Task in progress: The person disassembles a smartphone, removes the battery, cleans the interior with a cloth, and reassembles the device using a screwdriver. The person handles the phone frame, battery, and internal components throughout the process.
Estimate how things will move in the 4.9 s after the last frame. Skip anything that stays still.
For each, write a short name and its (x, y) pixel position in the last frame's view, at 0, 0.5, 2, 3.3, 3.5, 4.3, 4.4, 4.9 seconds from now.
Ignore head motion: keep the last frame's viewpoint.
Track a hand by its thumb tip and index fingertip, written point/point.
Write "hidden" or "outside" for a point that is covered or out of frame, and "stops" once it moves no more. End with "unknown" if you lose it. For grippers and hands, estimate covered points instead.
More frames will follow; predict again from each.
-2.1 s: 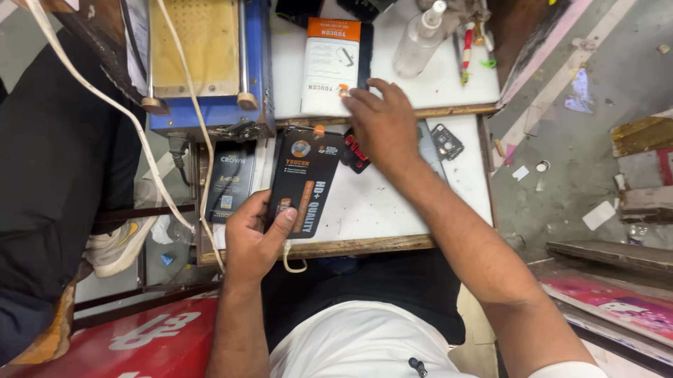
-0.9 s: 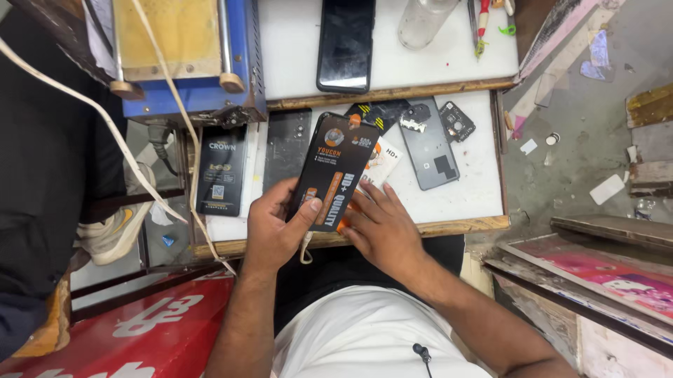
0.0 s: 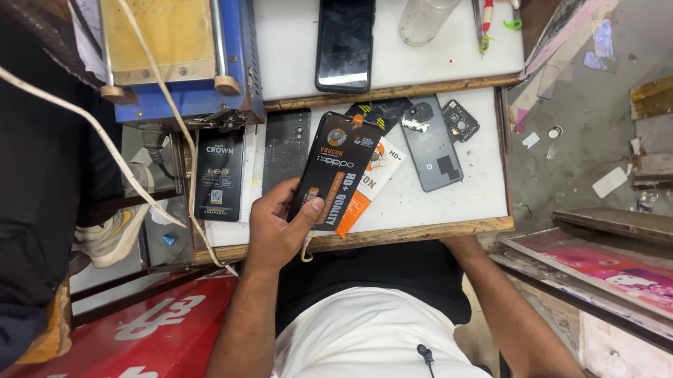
opened smartphone with exposed battery: (336, 173) (352, 163) (360, 203) (356, 186) stops
small black and silver phone speaker cover: (415, 124) (415, 124) hidden (311, 214) (315, 214) (306, 204) stops
left hand: (319, 200)/(319, 184) (343, 192)/(344, 177) (407, 126)/(422, 114) (308, 213)/(307, 203) (314, 212)/(311, 203) (297, 200)/(289, 188) (307, 202)/(291, 197) (308, 203)/(285, 198)
right hand: (418, 203)/(423, 181) (419, 199)/(430, 175) (417, 208)/(425, 185) (348, 231)/(336, 219) (344, 230)/(334, 218) (333, 238)/(323, 226) stops

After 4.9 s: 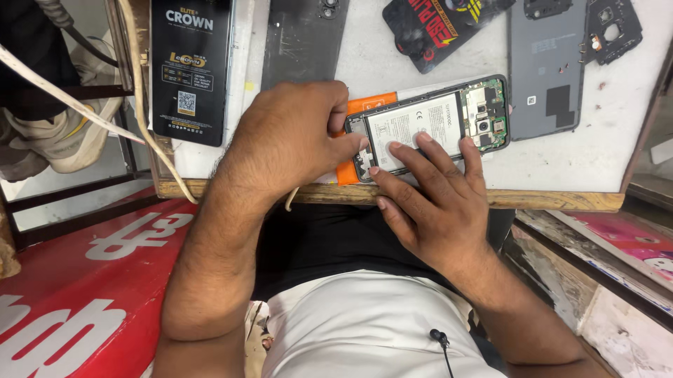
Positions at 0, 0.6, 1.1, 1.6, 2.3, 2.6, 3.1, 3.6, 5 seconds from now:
opened smartphone with exposed battery: (427, 126) (432, 124) (428, 124) (424, 125) (429, 126) (432, 126) (439, 126) (459, 130) (498, 130)
left hand: (359, 145)/(328, 133) (367, 147)/(336, 125) (364, 147)/(336, 121) (362, 149)/(335, 120) (354, 168)/(337, 117) (354, 171)/(337, 112) (360, 131)/(346, 117) (509, 30)/outside outside
right hand: (379, 199)/(376, 174) (368, 203)/(375, 166) (386, 197)/(370, 171) (382, 199)/(370, 180) (382, 197)/(375, 178) (381, 200)/(377, 174) (383, 202)/(380, 175) (386, 200)/(387, 175) (393, 199)/(397, 169)

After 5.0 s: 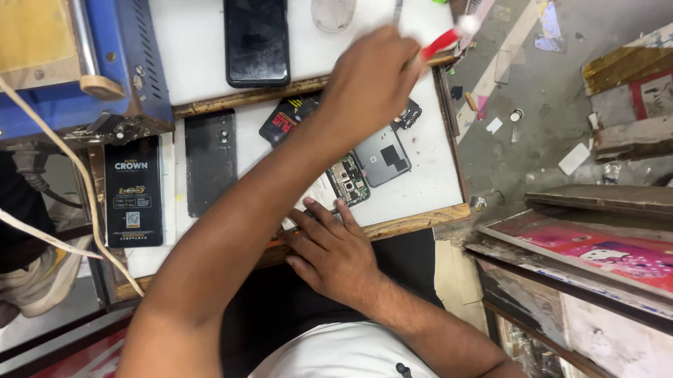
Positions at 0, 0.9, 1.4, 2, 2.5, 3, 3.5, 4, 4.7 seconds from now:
opened smartphone with exposed battery: (334, 187) (345, 197) (347, 195) (216, 222) (216, 222) (216, 222) (216, 222) (216, 222) (261, 201)
red and white screwdriver: (442, 43) (379, 95) (379, 91) (196, 166) (186, 184) (191, 192) (184, 204) (203, 218) (187, 221)
left hand: (415, 66)/(409, 62) (386, 111)/(380, 52) (388, 110)/(377, 47) (227, 168)/(153, 132) (223, 184)/(151, 154) (233, 191)/(160, 167) (226, 205)/(156, 183) (253, 217)/(182, 193) (237, 209)/(165, 208)
right hand: (293, 257)/(286, 233) (292, 261)/(291, 243) (292, 258)/(290, 239) (304, 233)/(293, 214) (263, 198)/(263, 191) (268, 196)/(271, 191) (292, 206)/(282, 195) (290, 216)/(291, 210) (270, 246)/(267, 223)

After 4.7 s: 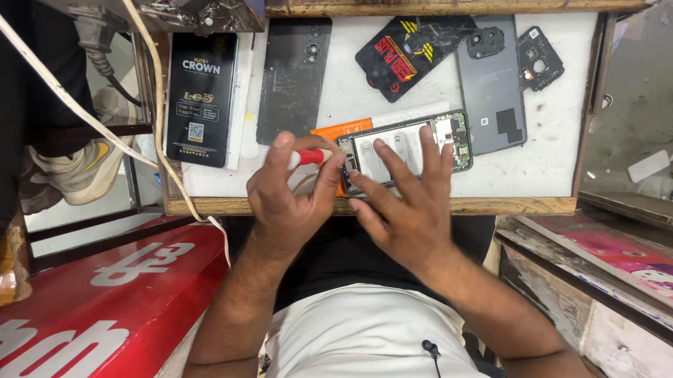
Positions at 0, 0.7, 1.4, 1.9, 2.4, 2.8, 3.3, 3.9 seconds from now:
opened smartphone with exposed battery: (405, 153) (409, 150) (387, 153) (411, 153) stops
red and white screwdriver: (313, 158) hidden hidden hidden hidden hidden (357, 183) (326, 173)
left hand: (340, 153)/(288, 134) (362, 167)/(353, 154) (353, 172)/(377, 146) (353, 171)/(375, 146) (360, 180)/(376, 150) (356, 168)/(375, 140) (379, 190)/(354, 162) (352, 170)/(316, 154)
right hand: (352, 202)/(356, 176) (382, 194)/(380, 178) (404, 161)/(399, 148) (382, 182)/(388, 177) (385, 185)/(391, 180) (386, 184)/(392, 178) (391, 184)/(395, 177) (405, 189)/(421, 157)

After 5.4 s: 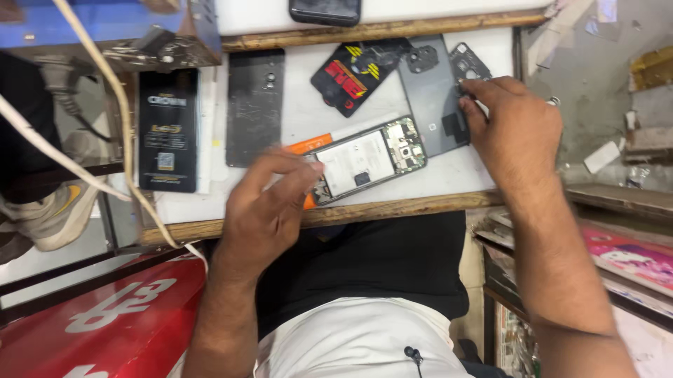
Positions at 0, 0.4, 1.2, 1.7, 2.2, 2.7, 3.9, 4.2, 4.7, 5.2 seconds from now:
opened smartphone with exposed battery: (364, 161) (364, 161) (364, 161) (364, 161) (364, 161) (364, 161) (366, 152) (368, 143) stops
red and white screwdriver: hidden hidden hidden (297, 175) (313, 198) (328, 200) (265, 171) (272, 167) (301, 194) (285, 183)
left hand: (318, 185)/(324, 161) (314, 178)/(315, 156) (311, 184)/(316, 163) (309, 177)/(295, 153) (335, 202)/(302, 180) (347, 204)/(318, 186) (289, 176)/(238, 143) (284, 174)/(245, 136) (317, 199)/(304, 172) (304, 182)/(271, 168)
right hand: (463, 101)/(469, 88) (468, 95)/(475, 97) (468, 108)/(471, 104) (347, 196)/(355, 187) (345, 200)/(353, 191) (345, 195)/(353, 186) (329, 201)/(337, 183) (337, 202)/(342, 174) (347, 199)/(349, 190) (351, 196)/(353, 172)

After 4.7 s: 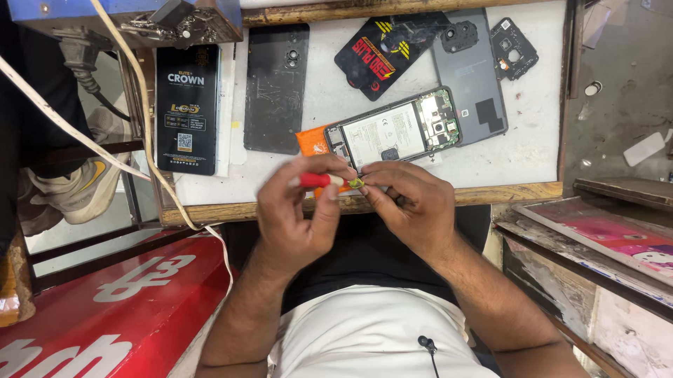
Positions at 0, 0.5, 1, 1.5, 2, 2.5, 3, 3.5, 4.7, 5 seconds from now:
red and white screwdriver: (320, 181) (304, 169) (314, 163) hidden hidden hidden hidden hidden (355, 193) (359, 193)
left hand: (336, 187)/(324, 158) (323, 168)/(290, 153) (332, 162)/(303, 143) (337, 172)/(347, 158) (343, 173)/(352, 155) (346, 172)/(348, 149) (347, 173)/(352, 156) (342, 177)/(349, 163) (373, 193)/(343, 178) (378, 193)/(347, 180)
right hand: (366, 188)/(368, 178) (370, 185)/(374, 160) (384, 179)/(388, 184) (468, 131)/(464, 122) (505, 84)/(510, 77) (511, 78)/(510, 72) (417, 173)/(414, 164) (377, 182)/(373, 169) (377, 184)/(381, 178) (376, 185)/(376, 169)

